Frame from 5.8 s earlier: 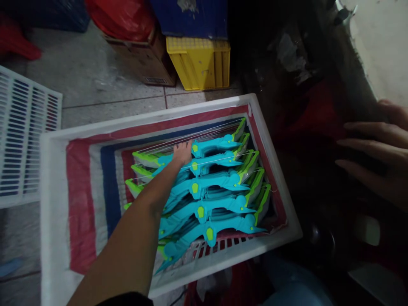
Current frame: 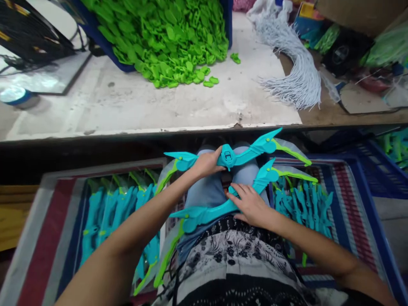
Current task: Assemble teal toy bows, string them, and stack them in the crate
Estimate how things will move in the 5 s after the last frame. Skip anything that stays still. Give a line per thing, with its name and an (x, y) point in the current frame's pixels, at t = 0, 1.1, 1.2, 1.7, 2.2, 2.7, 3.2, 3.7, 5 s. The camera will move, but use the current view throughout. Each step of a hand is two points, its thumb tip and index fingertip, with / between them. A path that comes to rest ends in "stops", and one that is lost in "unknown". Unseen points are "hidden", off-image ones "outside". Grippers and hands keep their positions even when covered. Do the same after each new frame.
small green plastic cap: hidden (230, 151) (231, 157) stops
small green plastic cap: hidden (216, 96) (216, 96) (216, 96) (216, 96) (216, 96) (216, 96) (216, 96) (244, 194)
left hand: (223, 169)/(222, 146) (229, 153)/(230, 155) (229, 152)/(231, 155) (233, 152)/(229, 157) (235, 153)/(228, 157) (235, 153)/(231, 157) (236, 152)/(230, 156) (235, 154)/(231, 158) (243, 188)/(241, 194)
right hand: (235, 215)/(228, 195) (233, 145)/(232, 148) (234, 155)/(233, 158) (232, 156)/(234, 158) (231, 159)/(232, 157) (232, 159)/(237, 164) (234, 163)/(236, 160) (230, 163)/(235, 156) (243, 187)/(246, 193)

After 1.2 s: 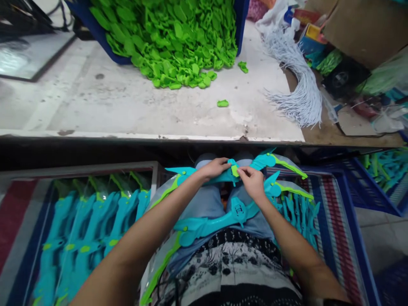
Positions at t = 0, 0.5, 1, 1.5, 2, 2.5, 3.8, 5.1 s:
small green plastic cap: (222, 104) (222, 104) (222, 104) (222, 104) (222, 104) (222, 104) (248, 211) (240, 211)
left hand: (233, 164)/(233, 166) (237, 165)/(232, 169) (239, 166)/(231, 169) (239, 165)/(233, 168) (239, 165)/(232, 168) (238, 167)/(233, 170) (246, 204)/(242, 209) (244, 210)/(239, 211)
right hand: (238, 169)/(236, 171) (235, 169)/(237, 170) (233, 171)/(234, 168) (234, 171)/(239, 177) (236, 176)/(238, 172) (233, 176)/(237, 168) (247, 204)/(248, 210) (237, 215)/(239, 200)

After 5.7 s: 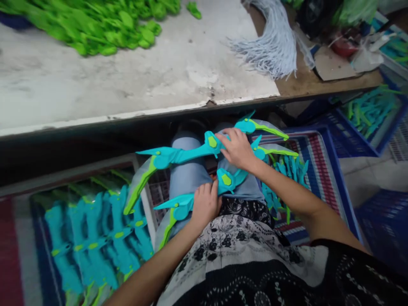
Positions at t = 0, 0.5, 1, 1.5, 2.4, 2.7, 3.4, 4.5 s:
teal toy bow with green tips: (213, 143) (201, 143) (205, 152) (212, 151) (217, 149) (217, 150) (217, 150) (212, 151)
teal toy bow with green tips: (226, 180) (217, 185) stops
small green plastic cap: hidden hidden hidden hidden (219, 151) (219, 152) (217, 151) (211, 151)
left hand: (219, 196)/(216, 182) (213, 193)/(211, 188) (208, 186)/(206, 184) (213, 158)/(205, 146) (211, 145)/(213, 143) (211, 144)/(213, 143) (215, 145)/(213, 143) (162, 42)/(160, 45)
right hand: (221, 148)/(215, 136) (211, 140)/(199, 134) (207, 153)/(198, 142) (144, 30)/(135, 28) (215, 150)/(216, 148) (217, 150)/(216, 147) (216, 153)/(217, 152) (207, 151)/(213, 140)

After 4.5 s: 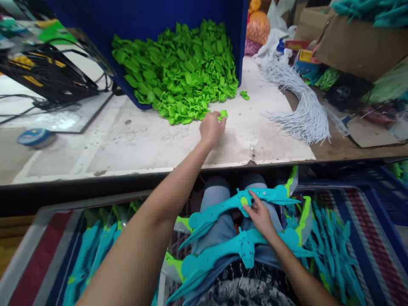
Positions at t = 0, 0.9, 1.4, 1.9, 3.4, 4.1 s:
teal toy bow with green tips: (244, 201) (245, 201) (245, 203) (245, 203) (229, 238) (240, 199)
teal toy bow with green tips: (246, 246) (246, 246) (250, 247) (249, 245) outside (249, 241)
small green plastic cap: hidden (212, 123) (260, 238) (249, 250) hidden hidden
left hand: (226, 121)/(222, 120) (215, 122)/(211, 120) (250, 229)/(247, 222) unknown
right hand: (243, 205)/(246, 190) (259, 202)/(255, 195) (260, 241)/(260, 241) (249, 253)/(249, 241) outside (278, 234)/(278, 238)

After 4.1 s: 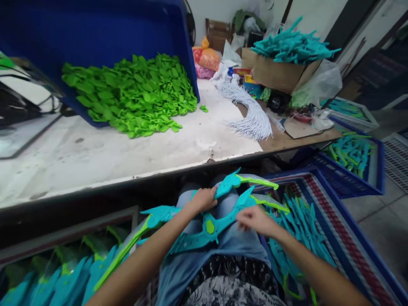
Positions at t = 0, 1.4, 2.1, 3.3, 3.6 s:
teal toy bow with green tips: (207, 197) (189, 202) stops
teal toy bow with green tips: (210, 227) (204, 243) (224, 216) (221, 229) (219, 229)
small green plastic cap: (210, 226) hidden (221, 219) (219, 230) (219, 229)
white bowstring: hidden (262, 156) (281, 164) (275, 170) (273, 169)
left hand: (216, 200)/(217, 191) (226, 240)/(222, 221) (270, 194)/(273, 197) (277, 210)/(282, 211) (280, 210)/(282, 211)
right hand: (234, 214)/(238, 219) (266, 166)/(267, 168) (285, 187)/(285, 189) (287, 204)/(284, 206) (283, 206)/(280, 207)

